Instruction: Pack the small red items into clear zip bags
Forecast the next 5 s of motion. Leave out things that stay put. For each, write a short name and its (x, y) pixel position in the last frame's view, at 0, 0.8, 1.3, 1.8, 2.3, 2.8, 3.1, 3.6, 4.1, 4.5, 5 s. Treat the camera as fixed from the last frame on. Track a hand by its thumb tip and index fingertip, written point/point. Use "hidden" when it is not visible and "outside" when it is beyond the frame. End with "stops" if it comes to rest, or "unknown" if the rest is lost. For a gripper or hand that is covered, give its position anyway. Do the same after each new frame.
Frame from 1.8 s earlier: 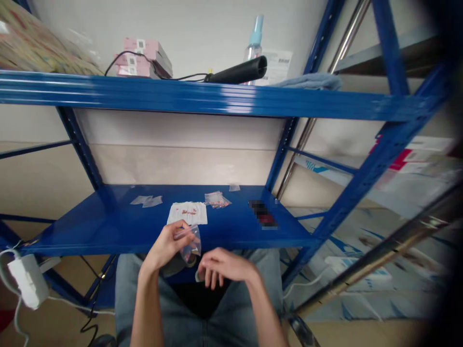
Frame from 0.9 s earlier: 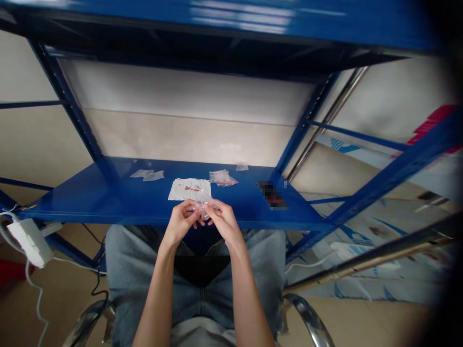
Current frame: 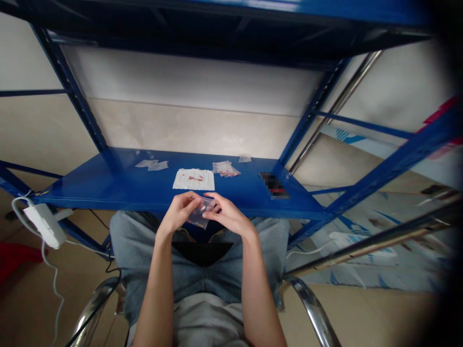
clear zip bag: (201, 212) (211, 200) (207, 199) (207, 196) (205, 194) (203, 198) (210, 197) (212, 194) (216, 194) (215, 194) (192, 157)
left hand: (202, 200)/(203, 204) (209, 196)/(207, 191) (211, 196)/(211, 195) (208, 190)/(213, 195) (208, 194)/(206, 194) (208, 196)/(207, 197) (212, 196)/(212, 199) (208, 200)/(209, 202) (205, 189)/(202, 189) (211, 198)/(211, 201) (187, 159)/(184, 162)
right hand: (203, 214)/(203, 197) (214, 195)/(216, 197) (209, 194)/(209, 195) (210, 191)/(206, 190) (207, 193)/(208, 192) (206, 194)/(204, 196) (211, 193)/(209, 198) (216, 195)/(214, 193) (223, 190)/(221, 195) (222, 191)/(219, 187) (231, 187)/(235, 176)

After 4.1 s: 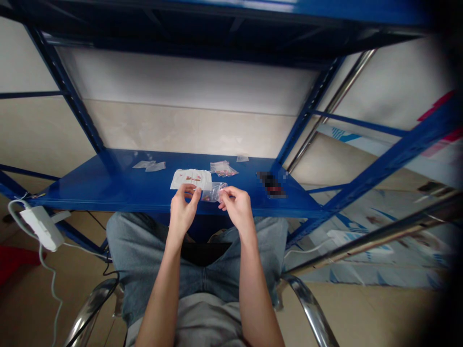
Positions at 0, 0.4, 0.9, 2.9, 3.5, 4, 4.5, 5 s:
clear zip bag: (212, 193) (212, 193) (189, 157) hidden (147, 164) stops
clear zip bag: hidden hidden hidden (223, 167) (221, 167) (198, 185) (202, 204) (204, 205)
left hand: (202, 189)/(199, 188) (208, 198)/(208, 201) (184, 159)/(181, 162) unknown
right hand: (220, 189)/(218, 194) (219, 191)/(216, 187) (228, 186)/(232, 175) (235, 171)/(236, 165) (221, 170)/(223, 169) (204, 190)/(203, 191) (207, 193)/(206, 187) (214, 195)/(211, 196)

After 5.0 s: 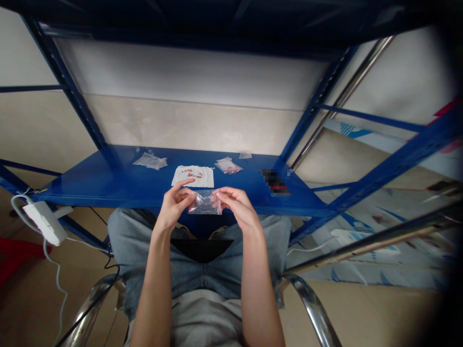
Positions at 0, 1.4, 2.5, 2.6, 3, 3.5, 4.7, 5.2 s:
clear zip bag: (205, 202) (205, 196) (205, 199) (205, 199) (205, 194) (203, 193) (210, 197) (212, 198)
left hand: (197, 196)/(195, 180) (208, 200)/(206, 202) (204, 202)/(200, 211) (205, 201)/(200, 210) (200, 196)/(199, 203) (202, 197)/(199, 206) (203, 195)/(202, 190) (203, 193)/(205, 198)
right hand: (216, 192)/(212, 193) (204, 195)/(203, 195) (207, 201)/(206, 203) (207, 199)/(207, 202) (211, 200)/(210, 199) (209, 196)/(208, 187) (213, 190)/(214, 180) (213, 187)/(212, 189)

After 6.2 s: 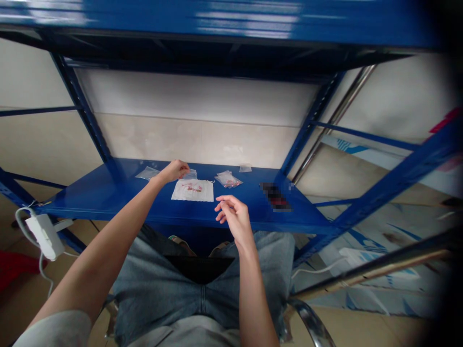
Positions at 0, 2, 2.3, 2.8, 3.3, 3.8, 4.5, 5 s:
clear zip bag: hidden hidden (190, 175) (190, 173) (162, 166) (159, 173) (153, 177) (153, 177)
clear zip bag: hidden hidden hidden hidden (229, 178) (225, 177) (203, 196) (199, 207)
right hand: (220, 201)/(217, 200) (221, 200)/(218, 200) (221, 200)/(217, 200) (223, 201)/(219, 201) (224, 202)/(221, 195) (229, 178)/(230, 174) (216, 192)/(210, 191) (209, 204)/(200, 204)

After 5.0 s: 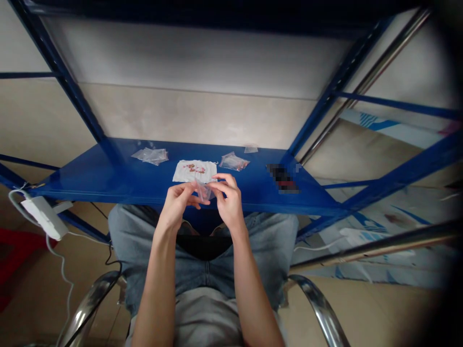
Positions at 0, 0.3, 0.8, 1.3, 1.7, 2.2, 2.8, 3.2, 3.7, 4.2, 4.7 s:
clear zip bag: (204, 189) (204, 193) (203, 201) (210, 198) (214, 199) (211, 198) (215, 200) (213, 200) (209, 197) (211, 198) (213, 195)
left hand: (199, 184)/(204, 193) (200, 189)/(200, 193) (206, 189)/(204, 195) (213, 193)/(214, 197) (215, 193)/(216, 197) (211, 191)/(212, 196) (217, 197)/(217, 197) (214, 193)/(214, 194) (212, 194)/(210, 196) (211, 194)/(211, 197) (207, 192)/(208, 195)
right hand: (215, 185)/(205, 186) (222, 182)/(213, 173) (205, 191)/(203, 190) (211, 191)/(209, 192) (215, 189)/(210, 192) (213, 194)/(207, 192) (214, 192)/(215, 194) (213, 190)/(212, 192) (211, 189)/(207, 192) (211, 191)/(210, 194) (217, 194)/(218, 197)

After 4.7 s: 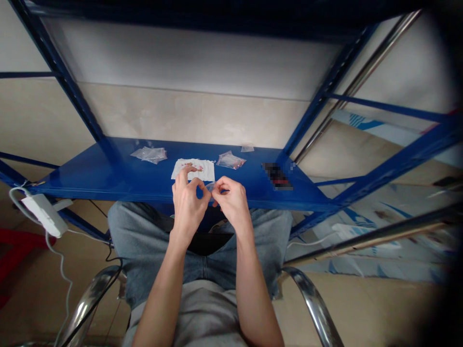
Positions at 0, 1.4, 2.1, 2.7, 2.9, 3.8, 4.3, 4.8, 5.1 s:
clear zip bag: (210, 190) (209, 186) (210, 186) (184, 149) (184, 152) (181, 158) (182, 159) (181, 157) (178, 148)
left hand: (205, 188)/(206, 191) (200, 179)/(203, 181) (204, 193)/(201, 189) (177, 152)/(176, 150) (176, 152)/(178, 152) (174, 156)/(179, 158) (178, 157)/(181, 156) (176, 152)/(179, 154) (171, 142)/(173, 139)
right hand: (214, 190)/(215, 193) (220, 182)/(220, 176) (218, 180)/(224, 170) (230, 174)/(231, 170) (227, 176)/(228, 171) (227, 177)/(226, 172) stops

